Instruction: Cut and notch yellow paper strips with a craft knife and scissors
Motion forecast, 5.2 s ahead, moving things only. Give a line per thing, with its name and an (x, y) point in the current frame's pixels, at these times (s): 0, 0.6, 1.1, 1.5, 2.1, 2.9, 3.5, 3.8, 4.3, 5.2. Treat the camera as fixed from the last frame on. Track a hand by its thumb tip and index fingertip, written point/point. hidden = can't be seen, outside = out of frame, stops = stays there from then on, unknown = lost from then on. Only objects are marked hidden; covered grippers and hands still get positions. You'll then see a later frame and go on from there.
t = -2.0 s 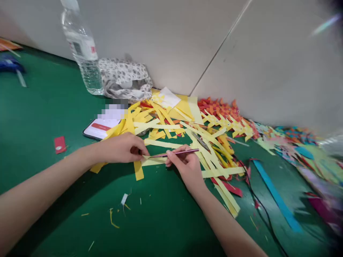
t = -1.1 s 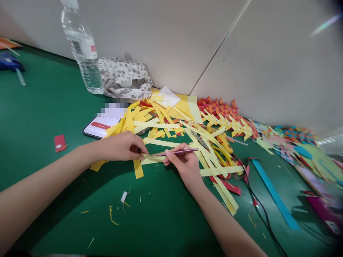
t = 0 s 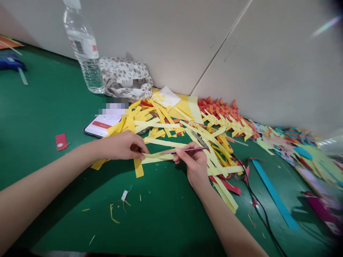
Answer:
purple craft knife: (184, 150) (185, 150) (177, 151) (173, 152) (172, 152) (173, 153) (178, 152) (172, 154) stops
left hand: (145, 157)/(147, 157) (145, 157)/(147, 157) (147, 157)/(154, 154) (140, 156)/(150, 153) (140, 157)/(146, 154) (141, 158)/(150, 152) stops
right hand: (176, 148)/(181, 151) (178, 147)/(183, 150) (170, 149)/(177, 152) (166, 151)/(172, 153) (165, 152)/(171, 155) (166, 150)/(172, 154) (169, 150)/(176, 153) (164, 153)/(171, 154) stops

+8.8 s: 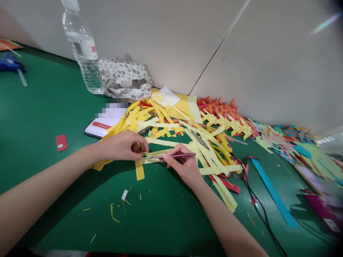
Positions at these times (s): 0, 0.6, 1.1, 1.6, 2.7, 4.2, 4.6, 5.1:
purple craft knife: (171, 156) (178, 153) (180, 152) (176, 154) (180, 152) (185, 151) (184, 150) (180, 150)
right hand: (163, 155)/(169, 157) (169, 152)/(175, 154) (172, 150)/(178, 153) (169, 153)/(175, 155) (171, 150)/(178, 154) (176, 150)/(183, 152) (177, 147)/(183, 151) (173, 150)/(179, 153)

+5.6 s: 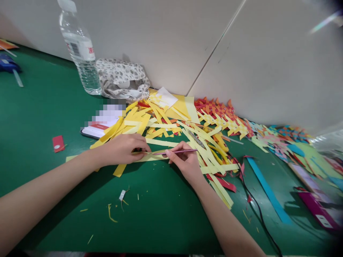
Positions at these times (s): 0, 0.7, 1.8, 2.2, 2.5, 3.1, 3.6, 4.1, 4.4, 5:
purple craft knife: (174, 152) (177, 151) (177, 152) (183, 151) (179, 151) (193, 147) (190, 151) (187, 155) (189, 154) (190, 157)
pale yellow slit paper strip: (150, 156) (150, 157) (150, 157) (151, 157) (151, 157) (153, 154) (162, 146) (165, 155) (166, 151) (164, 155)
left hand: (144, 153)/(148, 155) (144, 153)/(149, 155) (144, 153)/(148, 155) (145, 153)/(150, 156) (144, 153)/(150, 155) (147, 151)/(148, 152) (163, 153)/(158, 151) (162, 156)/(159, 159) (162, 156)/(158, 158) (163, 159)/(156, 159)
right hand: (166, 153)/(173, 154) (169, 150)/(175, 153) (169, 150)/(175, 153) (176, 148)/(182, 151) (170, 150)/(177, 153) (187, 142)/(190, 145) (170, 150)/(185, 154) (167, 157)/(182, 159) (168, 154)/(183, 159) (170, 157)/(185, 160)

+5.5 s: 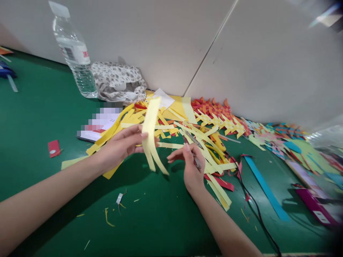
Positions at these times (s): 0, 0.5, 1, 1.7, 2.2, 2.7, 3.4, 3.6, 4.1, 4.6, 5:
purple craft knife: (194, 158) (202, 149) (190, 152) (171, 155) (167, 156) (175, 156) (183, 155) (185, 155) (195, 153) (195, 154) (167, 156)
pale yellow slit paper strip: (149, 133) (143, 146) (142, 158) stops
left hand: (148, 133)/(148, 135) (140, 145)/(141, 145) (139, 155)/(147, 154) (134, 156)/(148, 155) stops
right hand: (185, 145)/(182, 156) (211, 144)/(199, 141) (194, 144)/(183, 148) (164, 153)/(169, 156) (160, 153)/(165, 157) (169, 153)/(174, 157) (177, 151)/(183, 157) (181, 150)/(186, 157) (189, 149)/(195, 157) (189, 148)/(195, 156) (161, 152)/(165, 157)

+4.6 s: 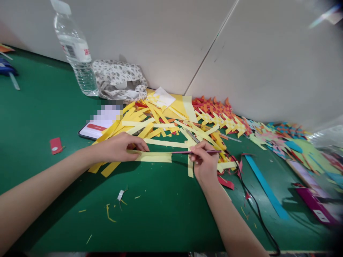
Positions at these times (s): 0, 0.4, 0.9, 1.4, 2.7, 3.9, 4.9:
purple craft knife: (196, 152) (168, 154) (177, 153) (193, 151) (181, 153) (179, 156) (178, 157)
pale yellow slit paper strip: (143, 156) (143, 157) (143, 157) (143, 156) (159, 156) (157, 163) (158, 165)
left hand: (137, 155)/(147, 153) (135, 155)/(147, 153) (136, 155)/(147, 153) (137, 156)/(146, 154) (159, 153)/(152, 145) (158, 158)/(145, 151) (158, 162)/(143, 154)
right hand: (190, 146)/(196, 154) (162, 150)/(166, 155) (172, 148)/(178, 156) (187, 146)/(193, 154) (164, 156)/(175, 151) (159, 160)/(170, 154) (158, 164)/(169, 156)

